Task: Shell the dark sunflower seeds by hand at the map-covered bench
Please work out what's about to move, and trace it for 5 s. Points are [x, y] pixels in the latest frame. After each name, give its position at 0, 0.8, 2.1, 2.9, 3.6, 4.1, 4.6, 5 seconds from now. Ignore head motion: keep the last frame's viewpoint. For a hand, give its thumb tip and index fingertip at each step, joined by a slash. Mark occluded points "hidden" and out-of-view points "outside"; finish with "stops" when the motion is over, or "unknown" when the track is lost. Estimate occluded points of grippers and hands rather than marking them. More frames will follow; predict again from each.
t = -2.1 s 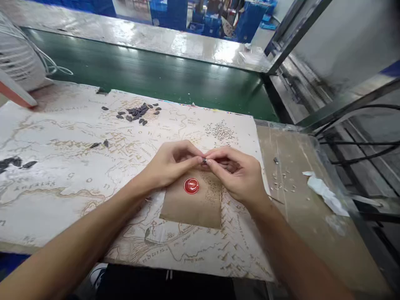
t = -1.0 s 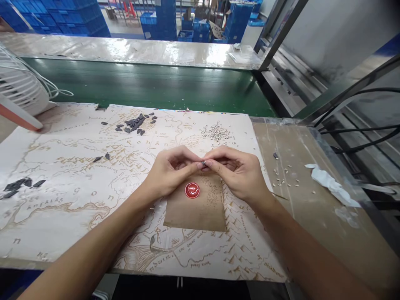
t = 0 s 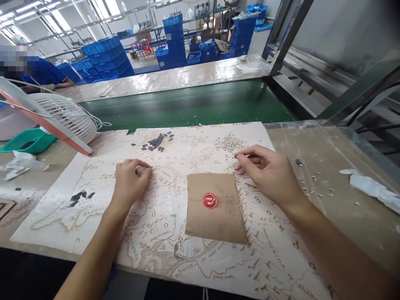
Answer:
left hand: [149, 167]/[149, 168] [176, 153]/[173, 146] [217, 173]/[218, 172] [216, 174]/[218, 175] [215, 169]/[215, 167] [208, 167]/[212, 163] [209, 166]/[213, 161] [210, 165]/[212, 164]
right hand: [235, 155]/[235, 158] [244, 159]/[236, 161] [228, 164]/[228, 166] [219, 175]/[221, 170] [221, 174]/[223, 177] [215, 200]/[217, 206] [215, 201]/[217, 208] [222, 189]/[224, 194]

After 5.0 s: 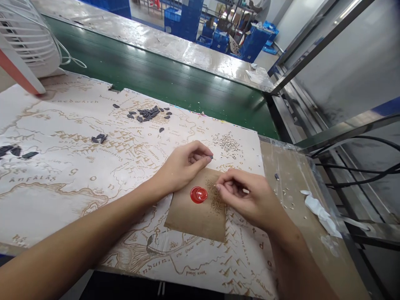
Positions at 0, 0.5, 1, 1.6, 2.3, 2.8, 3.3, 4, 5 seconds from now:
dark sunflower seed: [211, 157] [214, 163] [219, 170] [219, 171] [219, 170] [220, 169] [220, 162] [144, 142] [110, 145]
left hand: [209, 158]/[212, 158] [212, 164]/[214, 163] [220, 169]/[219, 169] [222, 169]/[219, 168] [222, 172]/[218, 169] [224, 169]/[218, 168] [221, 162]/[216, 160] [145, 145]/[140, 144] [228, 161]/[225, 164]
right hand: [218, 186]/[218, 192] [220, 178]/[220, 182] [222, 168]/[224, 170] [221, 169]/[223, 172] [222, 169]/[221, 171] [222, 168]/[221, 171] [232, 162]/[228, 160] [234, 157]/[227, 154] [234, 157]/[234, 161]

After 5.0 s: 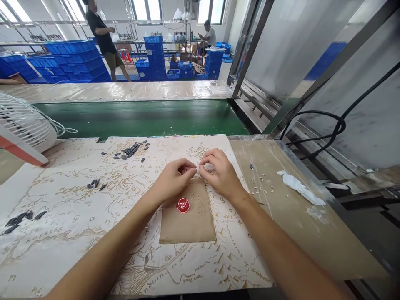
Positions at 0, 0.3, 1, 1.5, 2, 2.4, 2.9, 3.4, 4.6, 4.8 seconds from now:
left hand: [196, 169]/[197, 172] [196, 169]/[196, 175] [197, 170]/[196, 178] [183, 165]/[184, 169] [143, 160]/[145, 161] [144, 164]/[147, 164] [151, 167]/[152, 167] [182, 179]/[183, 178] [189, 182]/[191, 183] [188, 181]/[190, 182]
right hand: [201, 164]/[201, 168] [199, 167]/[198, 171] [193, 168]/[196, 172] [194, 167]/[195, 172] [186, 196]/[187, 200] [187, 201]/[186, 206] [187, 200]/[185, 207] [193, 186]/[192, 191] [188, 178]/[188, 180] [188, 177]/[186, 179]

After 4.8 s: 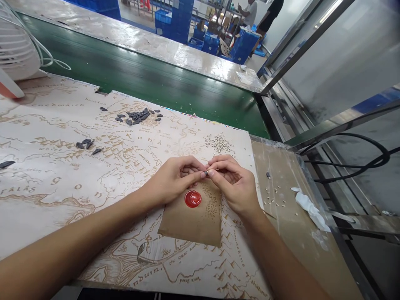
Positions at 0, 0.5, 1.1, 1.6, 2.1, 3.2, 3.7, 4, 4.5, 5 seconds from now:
dark sunflower seed: [207, 173] [204, 172] [204, 168] [198, 159] hidden [100, 151] stops
left hand: [208, 174]/[209, 175] [206, 174]/[206, 175] [207, 170]/[204, 170] [199, 156]/[194, 156] [112, 149]/[106, 149] [233, 163]/[222, 162] [227, 163]/[217, 167] [227, 164]/[217, 167] [169, 135]/[168, 132] [136, 126]/[137, 125]
right hand: [209, 169]/[208, 171] [206, 171]/[206, 172] [230, 155]/[227, 153] [229, 157]/[226, 156] [232, 155]/[228, 158] [238, 159]/[229, 160] [221, 165]/[218, 162] [220, 166]/[219, 163] [222, 162]/[225, 163] [221, 163]/[222, 165]

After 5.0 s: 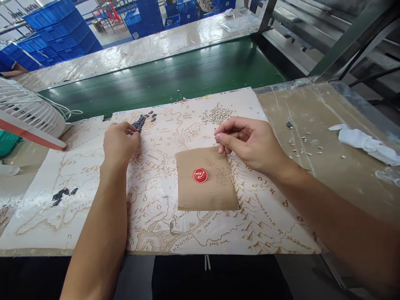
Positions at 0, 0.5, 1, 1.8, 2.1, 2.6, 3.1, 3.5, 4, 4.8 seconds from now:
dark sunflower seed: hidden [196, 140] [192, 139] [189, 135] [190, 138] [201, 144] [201, 144] [203, 144] [201, 143] [208, 138]
left hand: [137, 135]/[138, 133] [203, 144]/[195, 139] [200, 141]/[197, 139] [197, 136]/[194, 135] [198, 138]/[195, 135] [212, 144]/[207, 142] [212, 143]/[209, 141] [215, 144]/[209, 143] [218, 142]/[209, 143] [209, 138]/[205, 138]
right hand: [210, 135]/[215, 137] [211, 141]/[212, 144] [204, 172]/[200, 179] [214, 155]/[212, 161] [212, 159]/[211, 166] [210, 139]/[212, 139] [209, 141]/[213, 141] [209, 141]/[213, 142] [208, 140]/[211, 142] [245, 120]/[240, 122]

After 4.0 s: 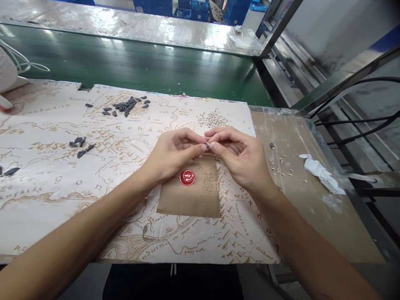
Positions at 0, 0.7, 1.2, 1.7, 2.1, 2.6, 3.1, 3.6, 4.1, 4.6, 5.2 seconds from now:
dark sunflower seed: [208, 145] [213, 140] [135, 128] [99, 143] [63, 159] stops
dark sunflower seed: hidden hidden hidden hidden hidden hidden hidden hidden [137, 114] [166, 127] [188, 140]
left hand: [218, 147]/[206, 146] [208, 141]/[202, 140] [135, 133]/[129, 131] [117, 144]/[114, 140] [232, 136]/[227, 144] [238, 130]/[225, 149] [192, 132]/[188, 139] [128, 116]/[129, 119] [137, 115]/[136, 116] [164, 132]/[165, 129] [187, 141]/[191, 140]
right hand: [207, 143]/[209, 146] [239, 131]/[234, 132] [237, 137]/[233, 141] [223, 133]/[227, 139] [234, 127]/[232, 139] [225, 134]/[225, 133] [218, 137]/[219, 141] [204, 169]/[203, 173] [197, 177]/[198, 184] [198, 177]/[198, 185] [208, 167]/[209, 172]

